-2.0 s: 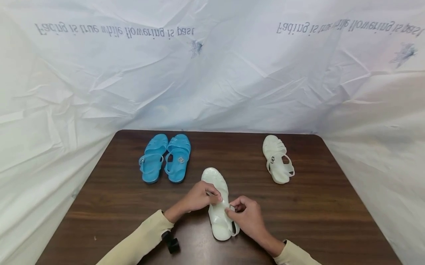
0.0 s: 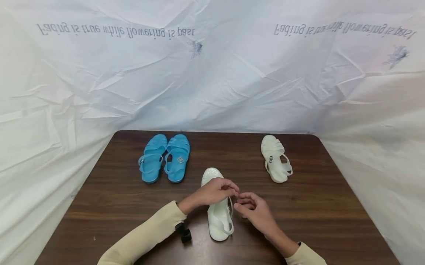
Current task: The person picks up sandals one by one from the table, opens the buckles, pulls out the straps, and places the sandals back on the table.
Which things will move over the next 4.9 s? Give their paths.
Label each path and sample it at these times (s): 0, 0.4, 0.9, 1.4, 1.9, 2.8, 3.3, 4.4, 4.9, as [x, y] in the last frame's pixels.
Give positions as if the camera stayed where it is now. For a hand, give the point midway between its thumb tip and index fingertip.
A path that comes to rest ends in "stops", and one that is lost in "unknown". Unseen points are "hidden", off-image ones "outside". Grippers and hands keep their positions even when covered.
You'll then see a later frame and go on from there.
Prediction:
white plastic sandal: [218, 205] [218, 204] [217, 203] [217, 203] [219, 204] [242, 177] [271, 159] [306, 154] [308, 155]
left hand: [239, 193] [222, 188] [212, 203] [214, 214] [216, 215] [239, 184] [267, 163] [304, 156] [279, 157]
right hand: [238, 203] [232, 208] [227, 210] [225, 214] [229, 211] [259, 182] [288, 163] [326, 155] [327, 157]

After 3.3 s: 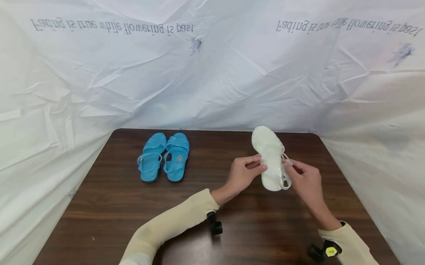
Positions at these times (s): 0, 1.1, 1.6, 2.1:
white plastic sandal: [270, 158] [305, 154] [307, 154] hidden
left hand: [267, 163] [303, 155] [279, 156] unknown
right hand: [287, 162] [326, 155] [327, 156] unknown

